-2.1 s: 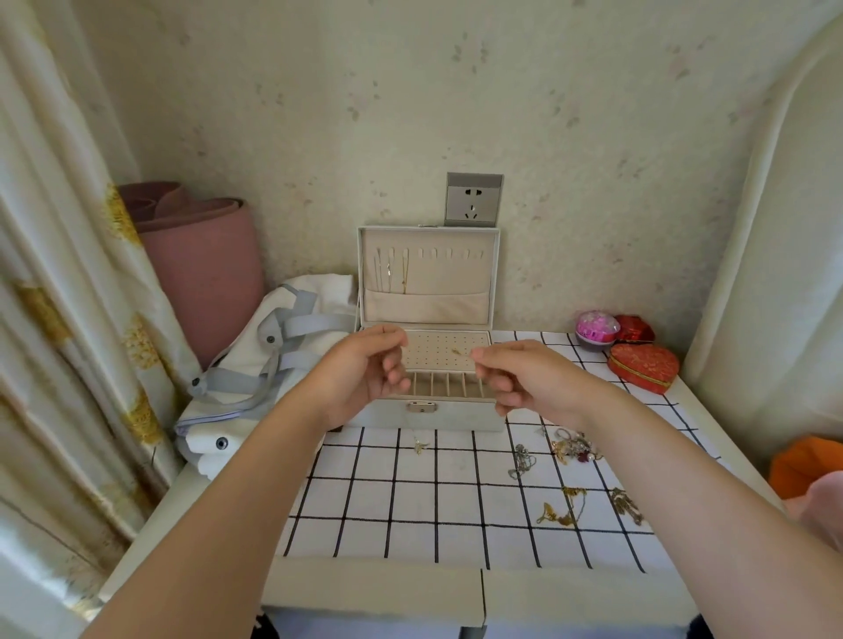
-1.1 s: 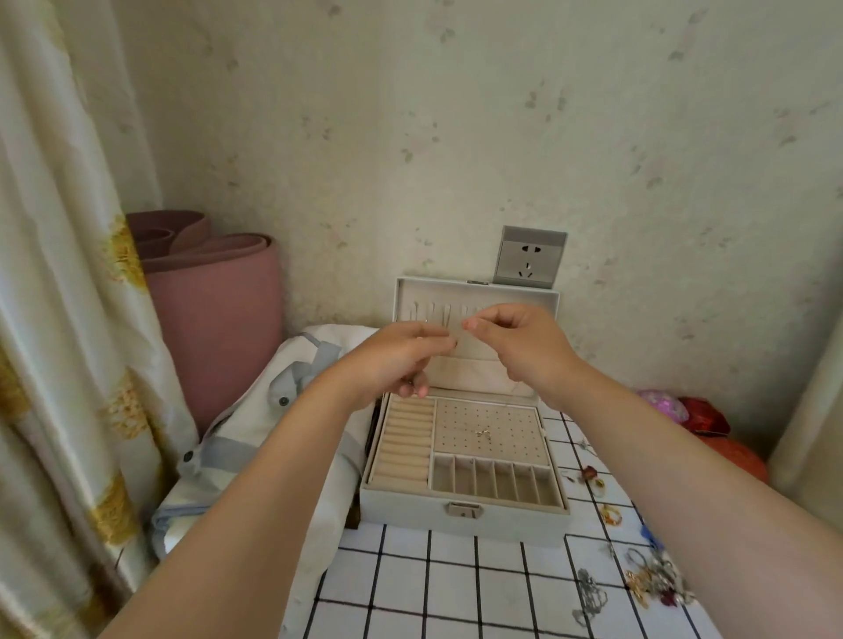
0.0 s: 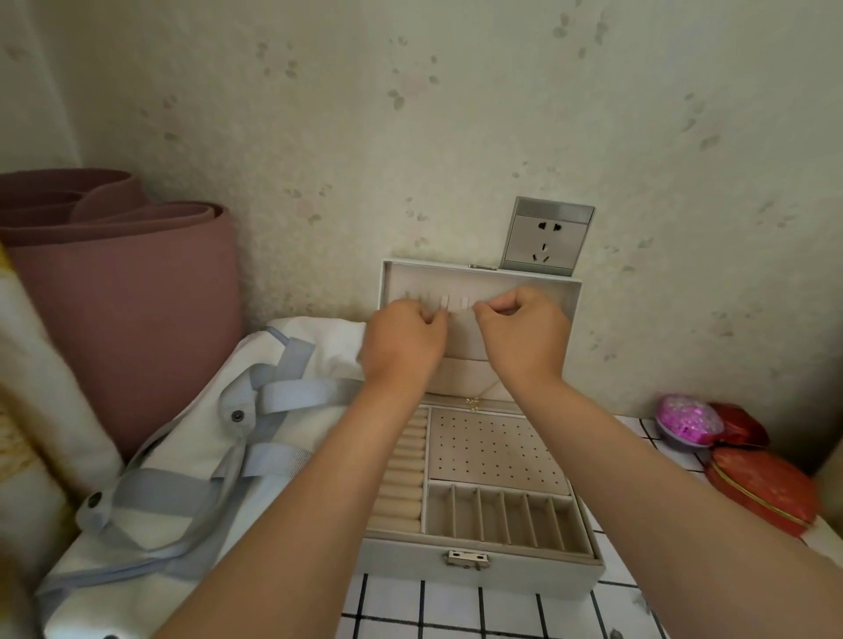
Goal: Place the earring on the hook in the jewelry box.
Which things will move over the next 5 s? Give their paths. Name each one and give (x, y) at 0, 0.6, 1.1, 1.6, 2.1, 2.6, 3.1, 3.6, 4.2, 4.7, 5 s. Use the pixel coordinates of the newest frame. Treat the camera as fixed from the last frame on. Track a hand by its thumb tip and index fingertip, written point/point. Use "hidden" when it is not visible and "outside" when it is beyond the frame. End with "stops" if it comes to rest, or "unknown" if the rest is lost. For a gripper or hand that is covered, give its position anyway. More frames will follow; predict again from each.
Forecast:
thin gold necklace with small pendant: (473, 401) (468, 382) (467, 388) (461, 325) (468, 319) (465, 322) (459, 329) stops
left hand: (438, 310)/(424, 342) (438, 300)/(420, 334) (442, 313)/(429, 349) (439, 313)/(454, 340) (478, 362)/(488, 363) (476, 357)/(484, 362) (443, 372)/(446, 349) (447, 370)/(443, 354) (503, 389)/(500, 364) (634, 635)/outside outside
right hand: (481, 301)/(486, 307) (476, 280)/(480, 292) (472, 318)/(472, 323) (447, 360)/(432, 366) (471, 332)/(463, 351) (445, 400)/(451, 403) (468, 326)/(465, 342) (464, 362)/(453, 355) (524, 407)/(517, 385) outside outside

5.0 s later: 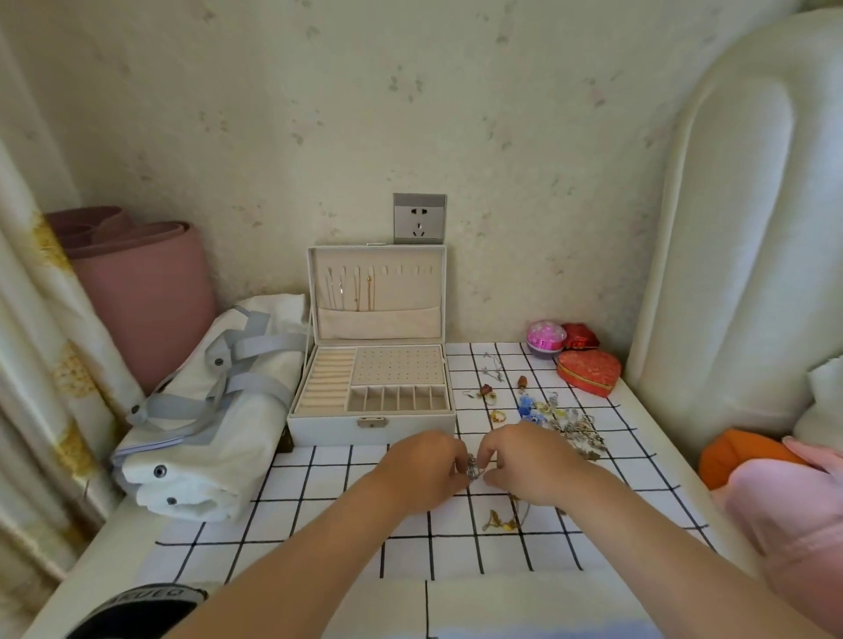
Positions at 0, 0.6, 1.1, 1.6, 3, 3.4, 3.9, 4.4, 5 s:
silver necklace with pendant: (473, 469) (463, 478) (456, 448) (444, 434) (378, 334) (373, 343) (379, 345) (378, 344) (379, 334)
left hand: (471, 470)/(468, 468) (452, 470)/(442, 480) (433, 398)/(443, 393) (416, 370)/(424, 360) (364, 256)/(366, 267) (361, 262)/(357, 275) (366, 269)/(354, 294) (371, 274)/(378, 297) (373, 309)/(377, 317)
right hand: (484, 470)/(475, 464) (481, 467)/(478, 475) (453, 399)/(446, 404) (419, 387)/(419, 392) (397, 257)/(390, 273) (388, 259)/(386, 265) (394, 261)/(394, 267) (385, 292)/(377, 310) (375, 294)/(378, 307)

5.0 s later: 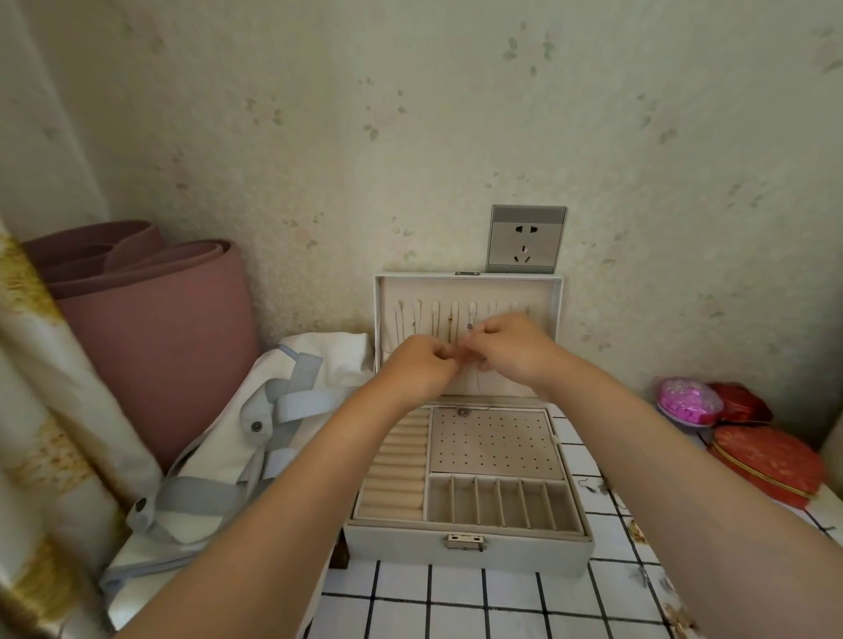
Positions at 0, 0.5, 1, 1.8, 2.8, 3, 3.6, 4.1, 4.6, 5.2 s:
silver necklace with pendant: (465, 395) (465, 395) (469, 328) (470, 331) stops
left hand: (459, 362)/(465, 371) (475, 357)/(479, 374) (452, 362)/(475, 353) (447, 373)/(443, 367) (508, 394)/(507, 371) (561, 445)/(565, 429) outside outside (576, 626)/outside (530, 550)/(528, 570)
right hand: (464, 341)/(466, 359) (469, 333)/(470, 351) (445, 401)/(455, 411) (478, 306)/(473, 318) (527, 382)/(517, 364) (580, 442)/(564, 429) outside outside outside (544, 542)/(538, 560)

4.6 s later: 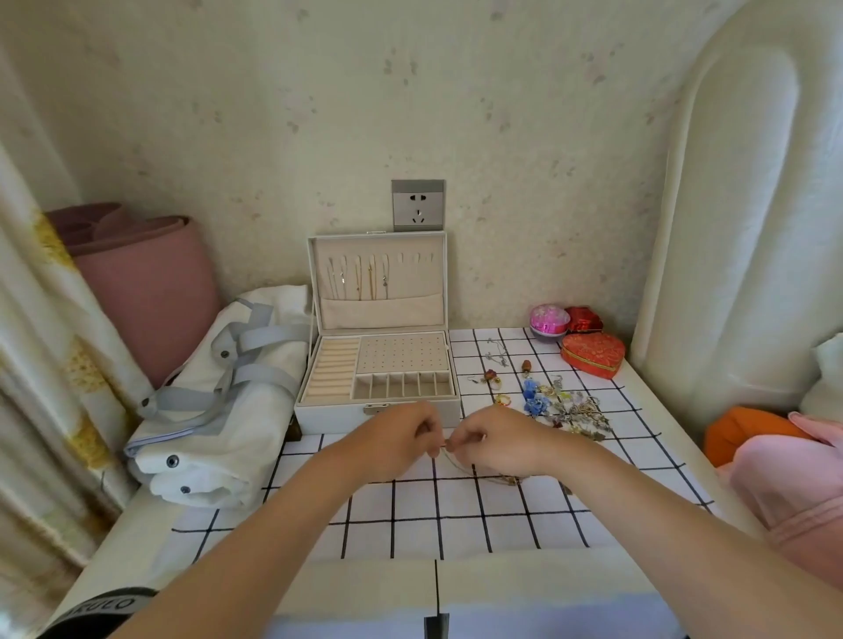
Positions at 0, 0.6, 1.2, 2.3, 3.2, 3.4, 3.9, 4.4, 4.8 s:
gold necklace with gold charms: (481, 473) (462, 458) (389, 358) (363, 336) (371, 345) (373, 340) (379, 340) (399, 316) (393, 311)
left hand: (440, 436)/(439, 445) (410, 395)/(408, 405) (366, 351)/(364, 357) (352, 321)/(356, 328) (359, 288)/(365, 299) (365, 292)/(374, 297) (385, 268)/(389, 275) (384, 270)/(386, 278) (381, 255)/(386, 274)
right hand: (455, 449)/(446, 451) (418, 389)/(417, 403) (425, 328)/(428, 346) (393, 280)/(381, 288) (405, 294)/(398, 301) (393, 288)/(386, 291) (399, 275)/(391, 270) (407, 256)/(409, 259) (409, 245)/(408, 252)

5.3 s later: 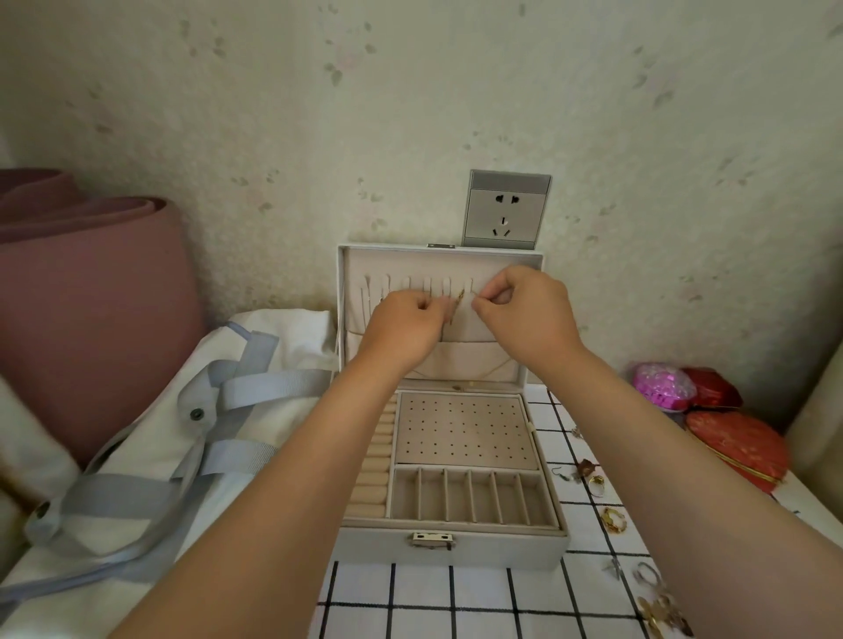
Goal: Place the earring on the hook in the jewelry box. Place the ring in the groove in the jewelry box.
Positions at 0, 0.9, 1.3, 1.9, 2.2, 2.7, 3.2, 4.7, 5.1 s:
gold necklace with gold charms: (461, 379) (468, 369) (467, 363) (465, 320) (470, 328) (464, 304) (464, 313) stops
ornate gold ring: (653, 613) (653, 613) (653, 613) (653, 613) (653, 613) (653, 613) (653, 613) (650, 540) (637, 501)
left hand: (441, 298)/(440, 327) (451, 356)/(457, 350) (485, 355)/(486, 368) (453, 360)/(477, 351) (431, 350)/(451, 333) (446, 357)/(448, 343) (461, 357)/(465, 335) (652, 544)/(645, 553) (638, 509)/(628, 516)
right hand: (479, 297)/(483, 298) (469, 314)/(459, 334) (470, 324)/(460, 336) (449, 375)/(457, 389) (473, 324)/(472, 335) (467, 323)/(457, 326) (492, 352)/(476, 333) (674, 559)/(633, 541) (639, 581)/(637, 572)

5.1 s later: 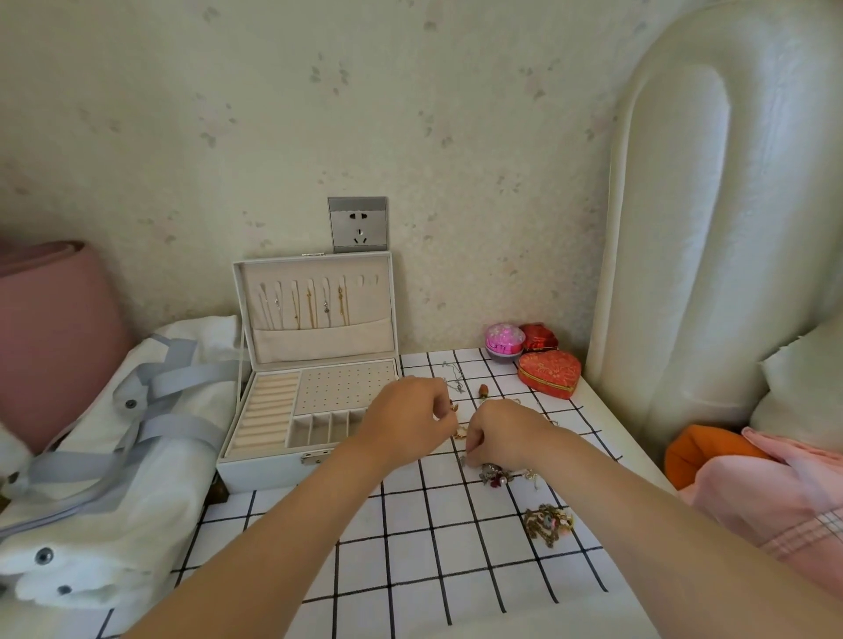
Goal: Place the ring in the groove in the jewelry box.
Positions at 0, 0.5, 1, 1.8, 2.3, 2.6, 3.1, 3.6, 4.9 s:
ornate gold ring: (454, 407) (357, 403) (256, 399) (242, 392) (251, 423) (252, 432) (261, 430) (264, 430) (253, 431)
small metal ring: hidden hidden hidden hidden hidden hidden hidden (317, 401) (253, 413)
left hand: (450, 410)/(445, 415) (375, 372)/(376, 386) (261, 405)/(262, 403) (244, 392)/(241, 395) (241, 417)/(251, 414) (242, 429)/(259, 420) (245, 434)/(263, 424) (249, 433)/(275, 419) (243, 433)/(263, 416)
right hand: (467, 462)/(468, 458) (418, 404)/(412, 403) (316, 396)/(316, 399) (244, 405)/(245, 390) (256, 426)/(256, 421) (264, 423)/(252, 429) (308, 396)/(291, 397) (314, 405)/(303, 406) (258, 406)/(250, 412)

